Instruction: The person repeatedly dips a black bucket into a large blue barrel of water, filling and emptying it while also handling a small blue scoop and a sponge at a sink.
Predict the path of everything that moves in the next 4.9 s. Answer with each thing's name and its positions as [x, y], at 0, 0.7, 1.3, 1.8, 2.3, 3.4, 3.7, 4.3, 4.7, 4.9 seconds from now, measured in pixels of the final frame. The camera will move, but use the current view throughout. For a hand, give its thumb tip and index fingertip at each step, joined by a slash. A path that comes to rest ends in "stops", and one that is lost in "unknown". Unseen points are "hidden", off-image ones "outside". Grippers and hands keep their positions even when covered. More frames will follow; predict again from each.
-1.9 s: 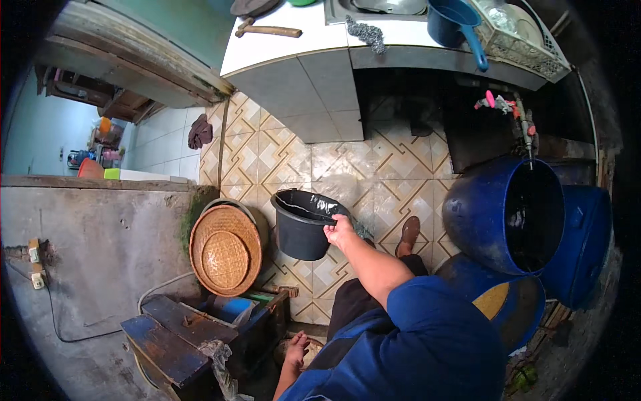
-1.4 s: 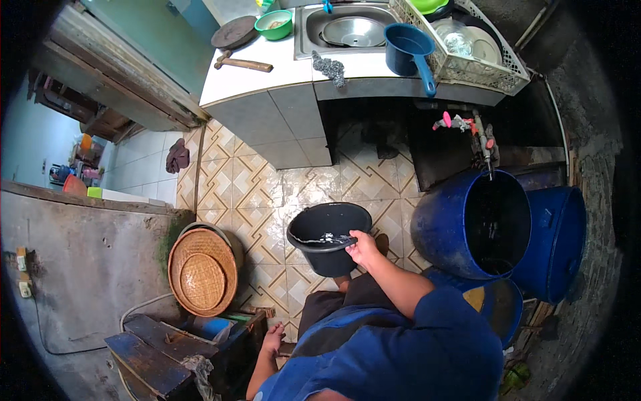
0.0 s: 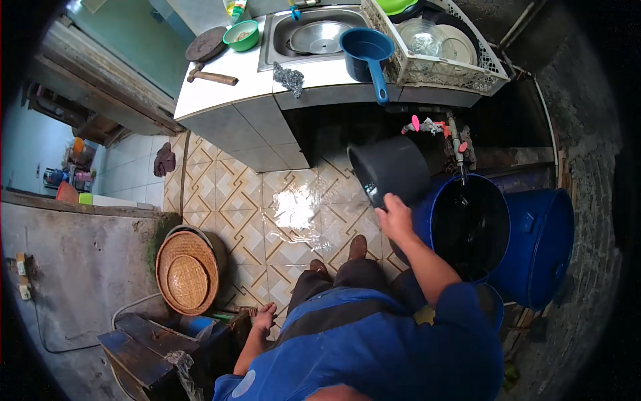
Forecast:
black plastic bucket: [389, 171] [491, 228] [454, 222] [451, 232] [445, 231] [430, 235] [358, 200] [348, 156] [358, 195] [360, 204]
left hand: [275, 305]/[274, 303] [278, 272]/[275, 269] [263, 279]/[261, 276] [265, 286]/[256, 280] [273, 265]/[267, 260] [278, 246]/[276, 245] [261, 259]/[262, 260] [252, 269]/[253, 270] [252, 245]/[252, 245] [251, 249]/[251, 250]
right hand: [380, 210]/[388, 205] [510, 261]/[515, 256] [461, 228]/[468, 228] [434, 229]/[441, 228] [454, 241]/[456, 244] [464, 272]/[471, 257] [386, 183]/[391, 185] [368, 151]/[377, 152] [379, 191]/[388, 197] [378, 191]/[386, 197]

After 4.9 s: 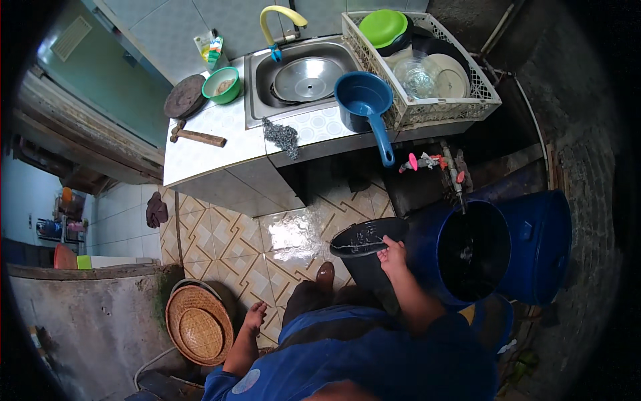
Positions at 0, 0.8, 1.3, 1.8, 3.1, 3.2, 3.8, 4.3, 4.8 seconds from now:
black plastic bucket: [369, 251] [377, 222] [406, 248] [417, 232] [525, 174] [526, 172] [504, 160] [498, 163] [499, 164]
left hand: [265, 304]/[264, 303] [272, 310]/[272, 310] [280, 292]/[278, 291] [280, 281]/[279, 281] [287, 261]/[284, 261] [289, 261]/[285, 260] [293, 267]/[289, 261] [293, 272]/[289, 262] [303, 260]/[296, 258]
right hand: [384, 236]/[392, 240] [382, 224]/[391, 228] [393, 278]/[406, 284] [397, 276]/[409, 287] [538, 219]/[543, 215] [539, 215]/[543, 211] [513, 178]/[513, 177] [503, 191]/[500, 189] [506, 196]/[501, 204]

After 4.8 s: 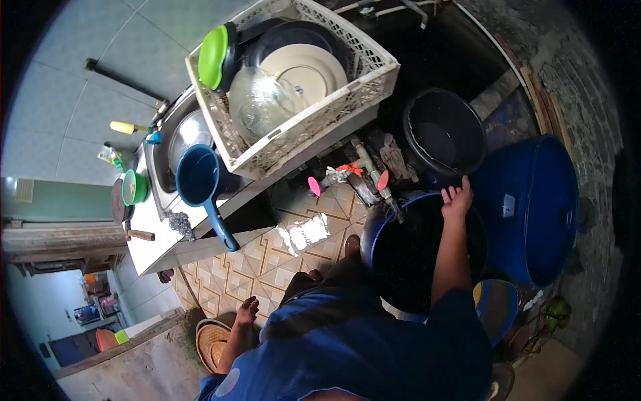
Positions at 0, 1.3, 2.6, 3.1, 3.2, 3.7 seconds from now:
blue plastic water scoop: [200, 176] [200, 176] [200, 176] [200, 176] [200, 176] [187, 190]
steel wool scrubber: [181, 225] [181, 217] [274, 241] [368, 82] [385, 57] [385, 57]
left hand: [255, 301]/[254, 297] [191, 236]/[180, 224] [237, 293]/[232, 269] [213, 252]/[208, 233] [223, 244]/[220, 227] [229, 263]/[226, 248]
right hand: [466, 176]/[464, 182] [295, 240]/[298, 237] [268, 260]/[258, 229] [359, 86]/[361, 58] [343, 128]/[348, 104] [278, 267]/[278, 251]

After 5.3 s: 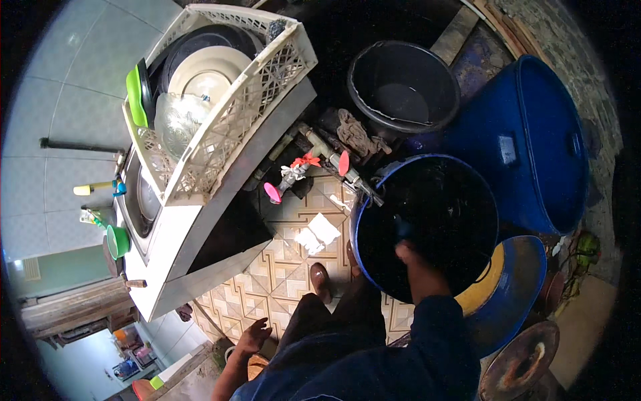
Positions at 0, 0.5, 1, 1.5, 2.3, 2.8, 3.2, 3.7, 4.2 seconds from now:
blue plastic water scoop: [406, 223] [404, 221] [289, 292] [290, 219] [267, 224] [252, 262] [255, 293] [223, 306] [164, 258]
left hand: [271, 334]/[268, 322] [273, 322]/[271, 314] [265, 329]/[267, 325] [256, 342]/[261, 339] [254, 343]/[255, 338] [261, 342]/[266, 339] [261, 340]/[265, 337] [261, 334]/[265, 332] [259, 322]/[263, 320]
right hand: [400, 241]/[400, 243] [420, 247]/[418, 244] [339, 317]/[337, 306] [301, 226]/[302, 225] [277, 242]/[278, 232] [275, 277]/[276, 269] [264, 300]/[272, 287] [249, 324]/[250, 313] [199, 303]/[195, 283]

